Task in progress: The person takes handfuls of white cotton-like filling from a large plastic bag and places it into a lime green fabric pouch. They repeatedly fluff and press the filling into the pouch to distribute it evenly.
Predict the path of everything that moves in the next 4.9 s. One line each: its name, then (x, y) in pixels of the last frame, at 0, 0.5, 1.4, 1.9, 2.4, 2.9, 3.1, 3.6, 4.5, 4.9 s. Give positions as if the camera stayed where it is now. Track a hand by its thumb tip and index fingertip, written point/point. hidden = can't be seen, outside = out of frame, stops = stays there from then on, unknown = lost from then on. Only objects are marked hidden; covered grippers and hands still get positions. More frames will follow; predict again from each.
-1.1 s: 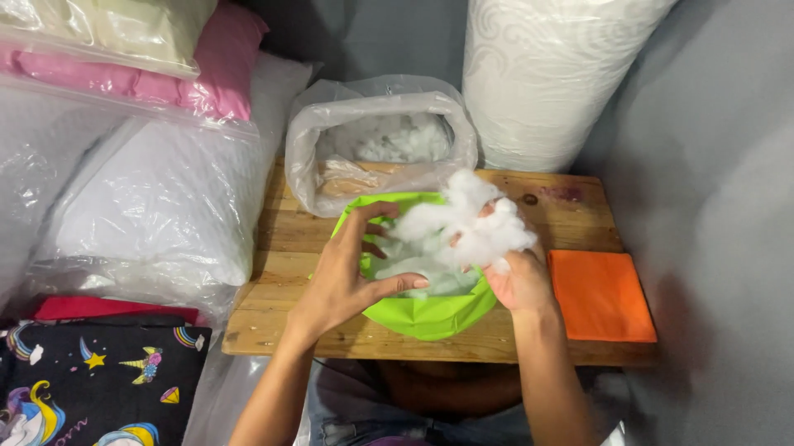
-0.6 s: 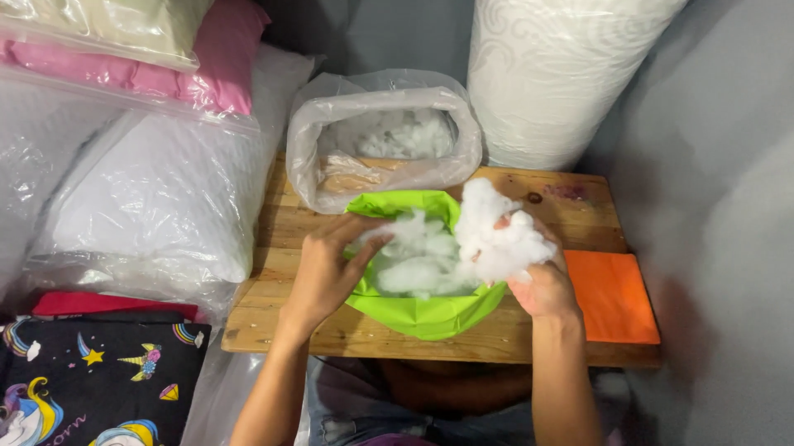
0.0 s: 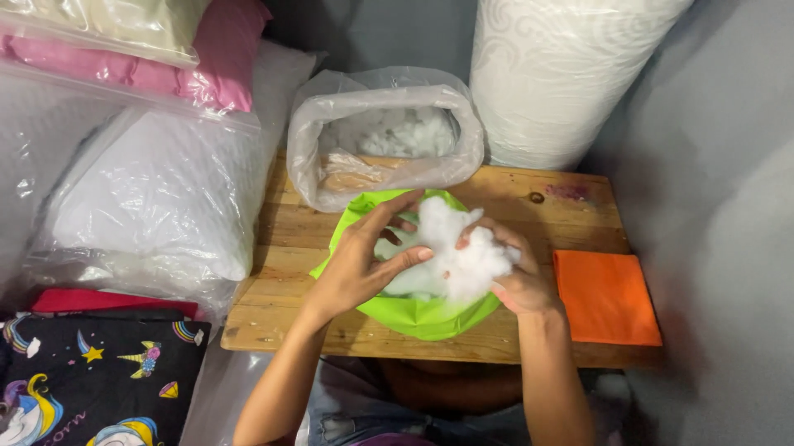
handful of white fluffy filling: (466, 251) (506, 246) (487, 220) (513, 225) (449, 232) (445, 249) (446, 242) (432, 235) (466, 234) (447, 232)
left hand: (431, 254)/(416, 191) (408, 231)/(393, 199) (431, 245)/(434, 219) (377, 222)/(378, 221) (370, 211)/(372, 205) (379, 218)/(383, 213) (379, 217)/(383, 212) (393, 223)/(397, 227) (385, 253)/(393, 241) (392, 263)/(388, 261)
right hand: (485, 267)/(463, 240) (513, 258)/(496, 226) (494, 224)/(483, 197) (518, 239)/(521, 201) (464, 250)/(453, 212) (451, 297)/(427, 233) (456, 268)/(455, 210) (467, 254)/(475, 219) (481, 224)/(490, 212) (447, 243)/(449, 226)

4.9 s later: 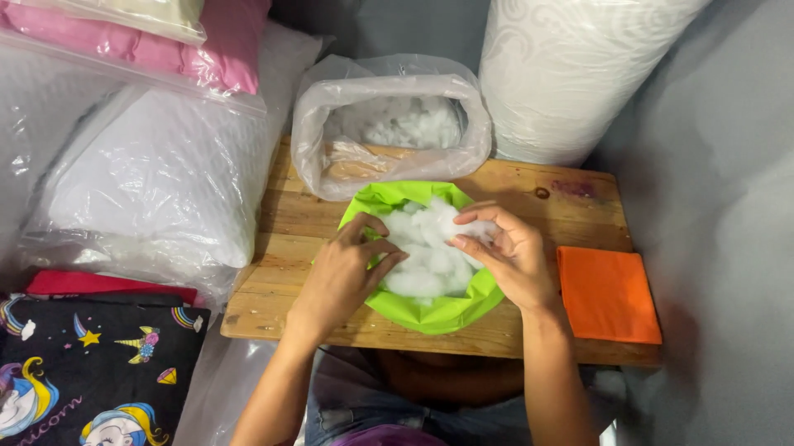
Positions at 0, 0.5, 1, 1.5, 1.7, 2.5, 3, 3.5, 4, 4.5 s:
handful of white fluffy filling: (457, 227) (425, 235) (476, 229) (411, 232) (407, 237) (490, 226) (461, 226) (505, 230) (485, 224) (472, 221)
left hand: (399, 256)/(395, 254) (416, 235)/(418, 229) (378, 251)/(380, 221) (411, 287)/(409, 286) (387, 252)/(385, 243) (424, 244)/(413, 184) (447, 219)/(427, 212) (352, 171)/(349, 183) (411, 274)/(409, 261) (442, 232)/(439, 228)
right hand: (456, 238)/(459, 221) (438, 246)/(437, 234) (498, 229)/(515, 217) (403, 211)/(406, 209) (409, 220)/(408, 223) (507, 232)/(507, 209) (444, 265)/(461, 198) (500, 228)/(509, 211) (479, 220)/(497, 199) (466, 221)/(489, 215)

